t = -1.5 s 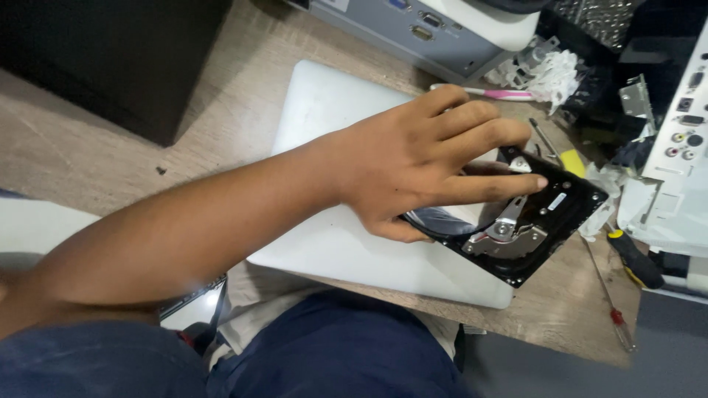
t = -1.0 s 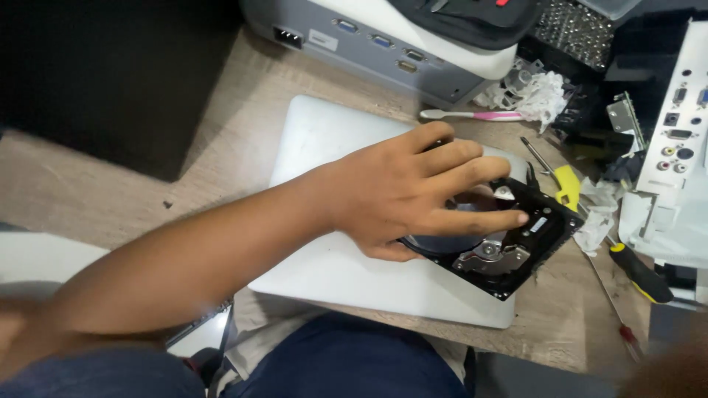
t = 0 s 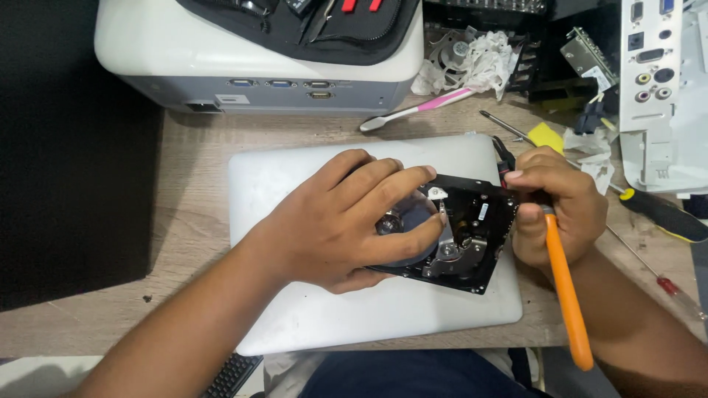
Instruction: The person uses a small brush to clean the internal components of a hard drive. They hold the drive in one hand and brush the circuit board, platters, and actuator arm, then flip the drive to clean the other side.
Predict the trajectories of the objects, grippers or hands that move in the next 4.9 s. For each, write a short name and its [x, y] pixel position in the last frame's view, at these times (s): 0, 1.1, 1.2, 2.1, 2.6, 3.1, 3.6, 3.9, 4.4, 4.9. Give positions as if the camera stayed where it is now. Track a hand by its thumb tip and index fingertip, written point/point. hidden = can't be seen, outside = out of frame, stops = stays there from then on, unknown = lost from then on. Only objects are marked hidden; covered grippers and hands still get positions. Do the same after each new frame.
open black hard drive: [426, 227] [392, 178] [392, 181] [396, 183] [395, 184] [396, 185] [399, 189] [404, 193] [412, 196] [416, 197]
orange-handled brush: [562, 271] [464, 253] [455, 264] [463, 249] [461, 249] [464, 248] [472, 255] [489, 257] [512, 262] [515, 272]
left hand: [392, 253]/[436, 225] [409, 216]/[392, 164] [409, 218]/[396, 165] [410, 216]/[402, 165] [415, 226]/[405, 166] [411, 218]/[402, 167] [406, 239]/[405, 170] [407, 244]/[417, 180] [410, 250]/[440, 182] [411, 256]/[449, 186]
right hand: [526, 207]/[521, 176] [423, 221]/[443, 164] [415, 233]/[423, 180] [425, 219]/[437, 166] [427, 221]/[438, 168] [429, 220]/[446, 169] [431, 223]/[450, 177] [454, 224]/[470, 173] [478, 227]/[506, 165] [479, 238]/[501, 175]

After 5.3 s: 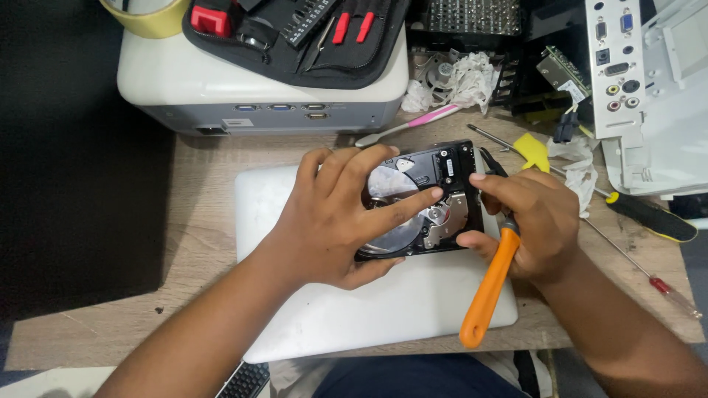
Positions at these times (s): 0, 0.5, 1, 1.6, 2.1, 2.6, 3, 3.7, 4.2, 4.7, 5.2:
open black hard drive: [405, 202] [401, 203] [390, 195] [391, 195] [390, 192] [388, 194] [390, 195] [398, 192] [396, 190] [396, 185] [371, 166]
orange-handled brush: [499, 268] [495, 263] [476, 240] [463, 255] [462, 250] [462, 248] [466, 249] [470, 253] [573, 281] [504, 259] [492, 224]
left hand: [406, 254]/[436, 191] [402, 251]/[436, 195] [388, 233]/[396, 182] [393, 229]/[403, 179] [390, 221]/[399, 177] [398, 211]/[397, 178] [399, 219]/[398, 179] [380, 219]/[407, 194] [381, 213]/[402, 194] [388, 206]/[410, 189] [378, 204]/[385, 163]
right hand: [460, 240]/[479, 179] [459, 235]/[475, 176] [436, 218]/[452, 162] [426, 234]/[426, 183] [427, 226]/[435, 176] [426, 224]/[437, 179] [427, 227]/[437, 180] [437, 223]/[445, 182] [583, 317]/[524, 205] [435, 204]/[444, 195] [418, 172]/[423, 170]

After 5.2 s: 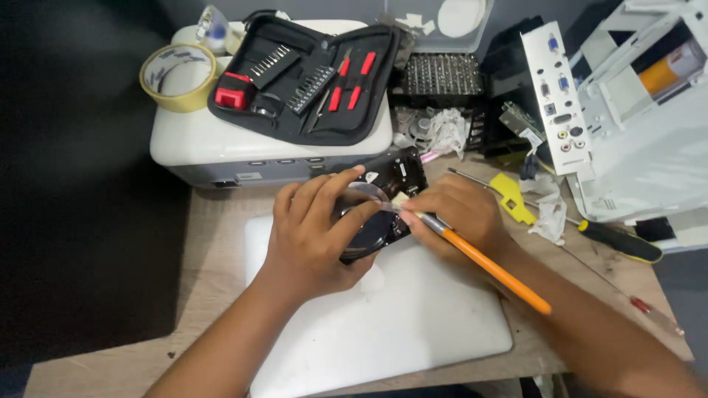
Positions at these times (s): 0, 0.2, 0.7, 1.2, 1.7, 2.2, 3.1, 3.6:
open black hard drive: [363, 208] [367, 212] [371, 212] [374, 217] [378, 219] [382, 222] [397, 211] [396, 217]
orange-handled brush: [470, 252] [473, 265] [472, 262] [479, 265] [479, 229] [460, 235] [482, 227] [481, 234]
left hand: [372, 240]/[375, 204] [380, 243]/[380, 207] [379, 243]/[384, 208] [386, 249]/[373, 214] [389, 254]/[372, 219] [391, 256]/[381, 214] [372, 227]/[357, 180] [369, 242]/[370, 206]
right hand: [404, 211]/[408, 209] [409, 221]/[415, 221] [404, 218]/[410, 221] [414, 220]/[421, 217] [415, 227]/[447, 175] [401, 227]/[443, 184] [419, 205]/[465, 177] [417, 212]/[463, 183]

